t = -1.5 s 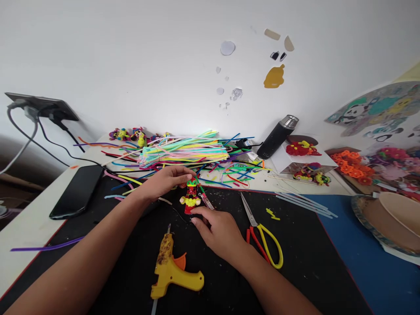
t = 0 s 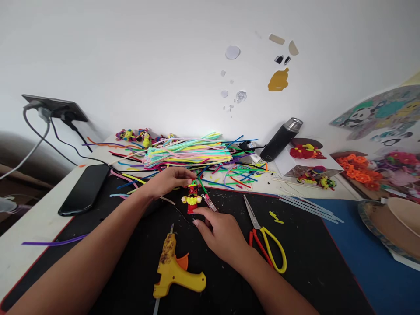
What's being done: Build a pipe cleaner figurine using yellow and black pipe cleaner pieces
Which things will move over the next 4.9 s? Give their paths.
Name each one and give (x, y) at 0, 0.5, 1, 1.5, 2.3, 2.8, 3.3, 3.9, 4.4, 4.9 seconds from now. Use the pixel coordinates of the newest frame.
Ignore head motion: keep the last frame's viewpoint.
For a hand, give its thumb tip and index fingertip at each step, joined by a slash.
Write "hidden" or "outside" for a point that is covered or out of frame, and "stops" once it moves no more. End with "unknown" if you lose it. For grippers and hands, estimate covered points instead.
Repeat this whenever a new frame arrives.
red and yellow pipe cleaner figurine: (192, 198) (193, 198) (193, 198) (192, 199) (195, 195) (204, 192) (202, 197) (197, 204) stops
left hand: (197, 183)/(196, 180) (197, 184)/(197, 181) (199, 185)/(196, 182) (199, 184)/(197, 183) (198, 180)/(196, 177) (203, 176)/(198, 173) (204, 183)/(202, 181) (197, 191)/(199, 190) (193, 192)/(196, 193) (194, 191)/(196, 191)
right hand: (196, 221)/(192, 211) (196, 222)/(192, 211) (196, 222)/(191, 212) (195, 224)/(191, 213) (201, 212)/(197, 210) (205, 203)/(202, 203) (202, 209)/(203, 215) (199, 214)/(203, 224) (198, 214)/(202, 226) (200, 211)/(201, 222)

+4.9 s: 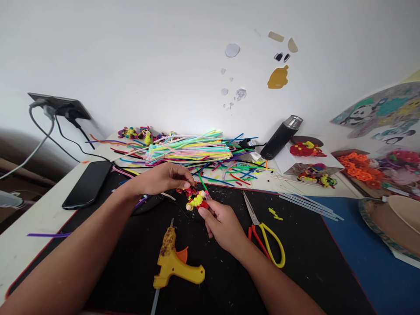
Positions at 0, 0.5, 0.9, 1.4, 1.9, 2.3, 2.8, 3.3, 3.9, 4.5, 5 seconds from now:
red and yellow pipe cleaner figurine: (196, 199) (199, 192) (199, 193) (196, 196) (196, 196) (189, 192) (190, 191) (186, 195) stops
left hand: (193, 186)/(195, 187) (196, 180)/(199, 176) (196, 178)/(198, 177) (195, 179)/(196, 179) (194, 179)/(195, 178) (190, 177)/(192, 178) (192, 175)/(193, 176) (190, 172)/(193, 172) (187, 167)/(187, 168) (194, 171)/(191, 174) (189, 164)/(185, 166)
right hand: (199, 207)/(201, 218) (199, 205)/(199, 212) (198, 206)/(200, 214) (198, 209)/(195, 211) (198, 209)/(195, 210) (202, 206)/(199, 208) (200, 209)/(195, 210) (202, 208)/(197, 212) (215, 194)/(214, 212) (210, 196)/(209, 209) (210, 197)/(208, 207)

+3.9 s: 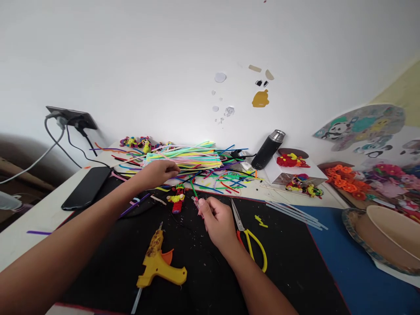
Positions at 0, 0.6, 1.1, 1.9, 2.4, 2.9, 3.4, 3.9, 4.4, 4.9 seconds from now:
long black pipe cleaner: hidden hidden hidden (183, 194) (183, 197) (183, 201) (183, 203) (178, 203) (189, 208) (177, 174)
left hand: (179, 173)/(179, 175) (186, 178)/(183, 181) (181, 171)/(177, 173) (197, 198)/(189, 201) (195, 201)/(188, 203) (196, 205)/(187, 209) (194, 206)/(187, 211) (194, 201)/(197, 203) (202, 196)/(204, 189) (216, 198)/(210, 193)
right hand: (201, 198)/(200, 216) (197, 201)/(196, 213) (196, 201)/(195, 212) (215, 189)/(216, 190) (214, 190)/(215, 190) (214, 191)/(214, 191) (214, 192)/(213, 191) (217, 190)/(218, 192) (224, 188)/(228, 196) (215, 192)/(218, 199)

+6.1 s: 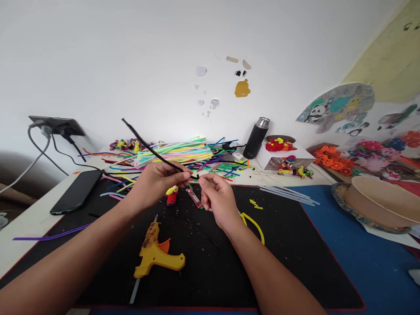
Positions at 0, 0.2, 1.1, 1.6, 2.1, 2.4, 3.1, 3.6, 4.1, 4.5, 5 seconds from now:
long black pipe cleaner: (156, 155) (157, 154) (168, 158) (156, 157) (163, 155) (189, 163) (160, 163) (176, 155) (160, 154) (161, 160) (175, 157)
left hand: (196, 176)/(191, 177) (197, 178)/(192, 179) (195, 183)/(194, 187) (197, 180)/(195, 183) (197, 176)/(190, 185) (192, 182)/(187, 190) (199, 184)/(193, 183) (195, 182)/(188, 188) (195, 179)/(190, 180) (197, 182)/(192, 183) (194, 180)/(187, 186)
right hand: (199, 177)/(199, 181) (198, 178)/(199, 182) (192, 191)/(192, 195) (196, 179)/(198, 184) (196, 183)/(197, 189) (192, 196)/(191, 199) (198, 179)/(199, 183) (193, 188)/(192, 192) (194, 183)/(194, 186) (197, 180)/(199, 183) (192, 190)/(193, 194)

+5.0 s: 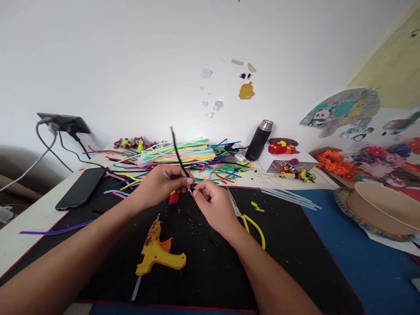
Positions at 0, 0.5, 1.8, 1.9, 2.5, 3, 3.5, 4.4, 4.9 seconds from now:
long black pipe cleaner: (178, 157) (188, 155) (179, 161) (180, 161) (179, 162) (182, 161) (182, 155) (166, 162) (174, 158)
right hand: (195, 191)/(195, 194) (199, 182)/(202, 187) (193, 187)/(195, 192) (192, 187)/(195, 192) (190, 189)/(195, 193) (192, 186)/(196, 191) (194, 185)/(198, 190) (201, 179)/(201, 183) (201, 180)/(203, 186)

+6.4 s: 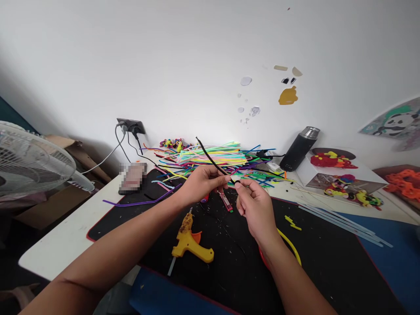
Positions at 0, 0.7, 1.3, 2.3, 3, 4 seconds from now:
long black pipe cleaner: (213, 163) (219, 157) (208, 162) (225, 157) (209, 165) (214, 160)
right hand: (235, 181)/(236, 187) (228, 187)/(229, 192) (235, 182)/(235, 187) (228, 188)/(230, 194) (235, 182)/(236, 186) (233, 183)/(233, 187)

